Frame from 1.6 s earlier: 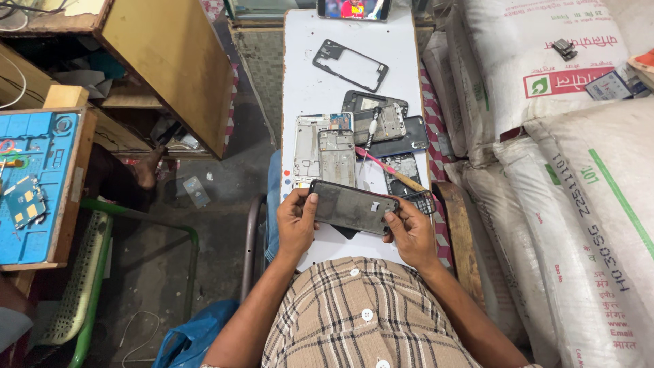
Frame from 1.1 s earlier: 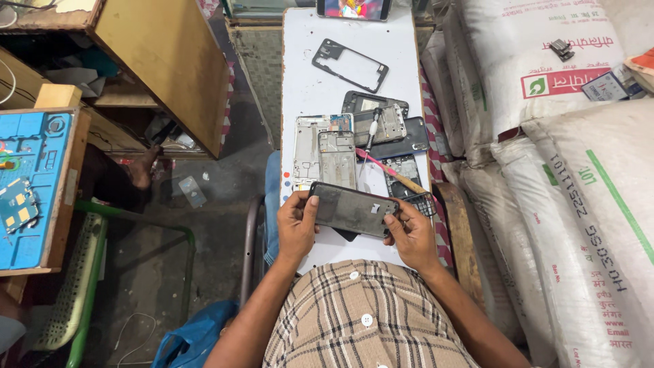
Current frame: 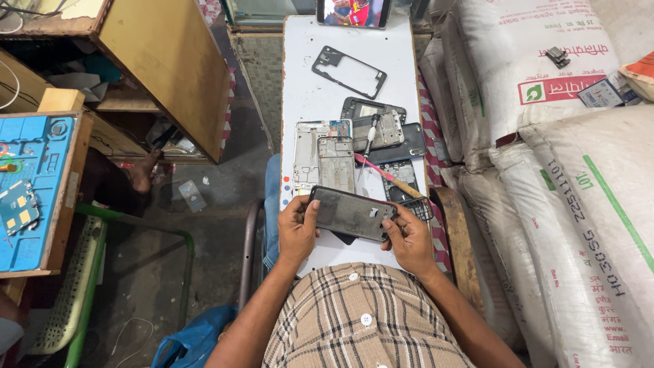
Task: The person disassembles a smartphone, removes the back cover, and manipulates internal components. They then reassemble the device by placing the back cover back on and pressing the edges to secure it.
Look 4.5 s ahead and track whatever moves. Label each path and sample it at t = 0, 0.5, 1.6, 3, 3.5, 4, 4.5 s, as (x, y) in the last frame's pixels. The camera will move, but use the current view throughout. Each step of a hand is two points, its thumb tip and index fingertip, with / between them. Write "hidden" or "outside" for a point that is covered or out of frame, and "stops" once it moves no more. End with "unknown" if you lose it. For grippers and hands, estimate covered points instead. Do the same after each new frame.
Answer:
left hand: (317, 202)/(320, 201) (317, 202)/(319, 202) (333, 214)/(320, 189) (328, 210)/(317, 188) (318, 209)/(320, 191) stops
right hand: (384, 222)/(381, 205) (383, 223)/(381, 206) (379, 225)/(385, 202) (373, 232)/(376, 216) (398, 214)/(386, 205) (398, 214)/(387, 210) (384, 223)/(385, 200)

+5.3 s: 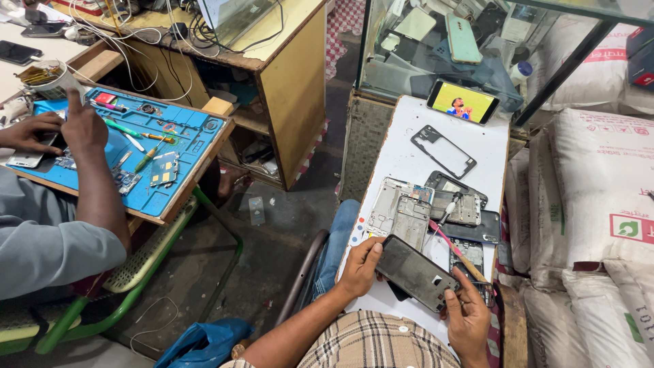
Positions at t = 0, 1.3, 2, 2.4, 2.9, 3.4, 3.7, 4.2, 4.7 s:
left hand: (381, 246)/(392, 245) (383, 247)/(390, 246) (391, 253)/(392, 239) (390, 252)/(392, 240) (390, 253)/(393, 239) (397, 261)/(395, 242) (398, 262)/(395, 243) (395, 258)/(392, 240) (393, 256)/(392, 238)
right hand: (447, 292)/(454, 271) (443, 294)/(448, 273) (445, 293)/(450, 272) (441, 294)/(447, 275) (442, 295)/(446, 276) (440, 295)/(446, 276) (440, 295)/(445, 276) (417, 308)/(448, 267) (418, 306)/(449, 268)

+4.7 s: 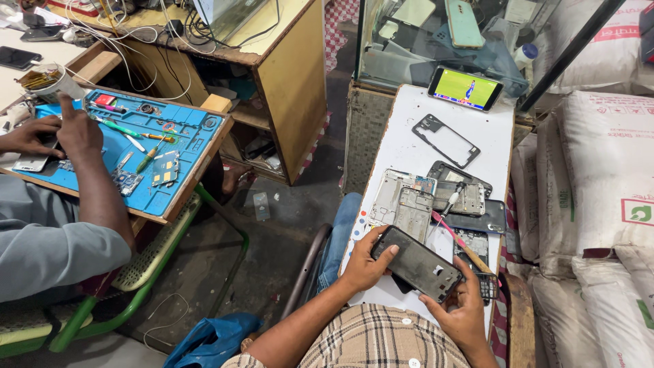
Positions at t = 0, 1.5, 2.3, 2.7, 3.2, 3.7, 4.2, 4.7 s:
left hand: (396, 249)/(395, 230) (398, 251)/(396, 228) (356, 260)/(344, 239) (357, 255)/(355, 247) (359, 257)/(357, 247) (367, 258)/(349, 221) (411, 290)/(410, 244) (409, 283)/(409, 244)
right hand: (423, 298)/(454, 258) (425, 297)/(454, 257) (428, 304)/(461, 265) (473, 311)/(502, 288) (482, 310)/(507, 285) (510, 312)/(534, 301) (420, 305)/(444, 269) (441, 289)/(448, 272)

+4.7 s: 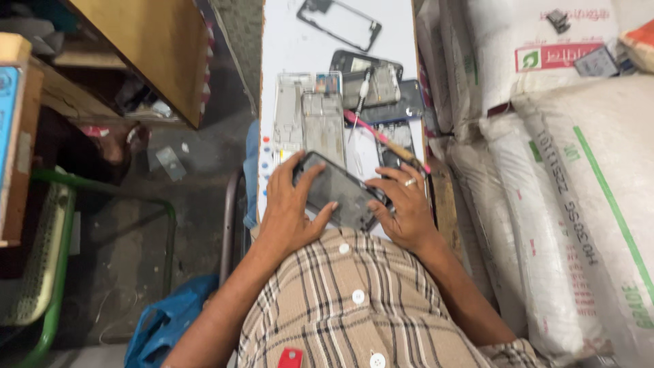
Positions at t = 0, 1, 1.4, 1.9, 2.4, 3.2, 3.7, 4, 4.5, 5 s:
dark grey phone chassis plate: (339, 192) (283, 214) (278, 190) (285, 182) (324, 158) (346, 170) (350, 172) (350, 172) (351, 178) (406, 159)
thin black phone bezel rim: (341, 189) (296, 203) (287, 185) (287, 181) (325, 161) (321, 173) (299, 204) (290, 200) (283, 183) (335, 182)
small metal pry tool: hidden hidden hidden hidden (378, 184) (387, 180) (386, 196) (401, 197) (428, 198) (456, 199)
left hand: (333, 210)/(320, 169) (268, 178)/(257, 159) (254, 159)/(244, 138) (252, 153)/(246, 135) (280, 131)/(293, 112) (324, 158)/(307, 118) (290, 167)/(282, 142) (264, 172)/(267, 158) (251, 141)/(260, 132) (328, 134)/(339, 124)
right hand: (366, 204)/(369, 184) (360, 182)/(360, 173) (365, 173)/(359, 157) (357, 181)/(349, 175) (358, 178)/(364, 173) (390, 174)/(379, 167) (377, 190)/(375, 180) (351, 225)/(361, 200) (362, 217)/(364, 206) (436, 188)/(446, 181)

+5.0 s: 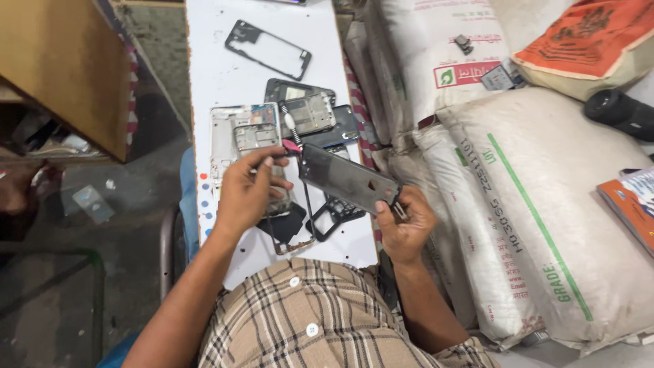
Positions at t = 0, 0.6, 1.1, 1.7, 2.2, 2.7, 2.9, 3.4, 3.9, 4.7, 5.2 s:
dark grey phone chassis plate: (347, 179) (356, 178) (328, 211) (325, 223) (322, 223) (316, 224) (313, 247) stops
thin black phone bezel rim: (286, 204) (314, 220) (314, 220) hidden hidden hidden hidden hidden hidden hidden hidden
silver phone midframe plate: (260, 164) (260, 164) (260, 164) (266, 181) (259, 170) (249, 211) (266, 240) (277, 231) (284, 224) (291, 230) (284, 228)
small metal pry tool: (400, 211) (386, 205) (377, 202) (368, 199) (362, 197) (359, 195) (373, 190) (331, 199) (332, 195) (325, 196) (310, 195)
left hand: (270, 159)/(281, 148) (296, 174)/(291, 148) (303, 181)/(254, 133) (291, 153)/(254, 130) (280, 143)/(249, 107) (240, 159)/(276, 131) (264, 183)/(299, 160) (276, 190)/(307, 182) (280, 186)/(311, 179) (292, 196)/(315, 189) (287, 179)/(312, 181)
right hand: (380, 202)/(389, 195) (391, 195)/(389, 187) (361, 203)/(360, 197) (352, 199)/(355, 183) (344, 197)/(350, 181) (344, 193)/(351, 178) (361, 181)/(355, 167) (308, 192)/(307, 186) (315, 184)/(314, 177) (310, 193)/(311, 188) (292, 190)/(295, 183)

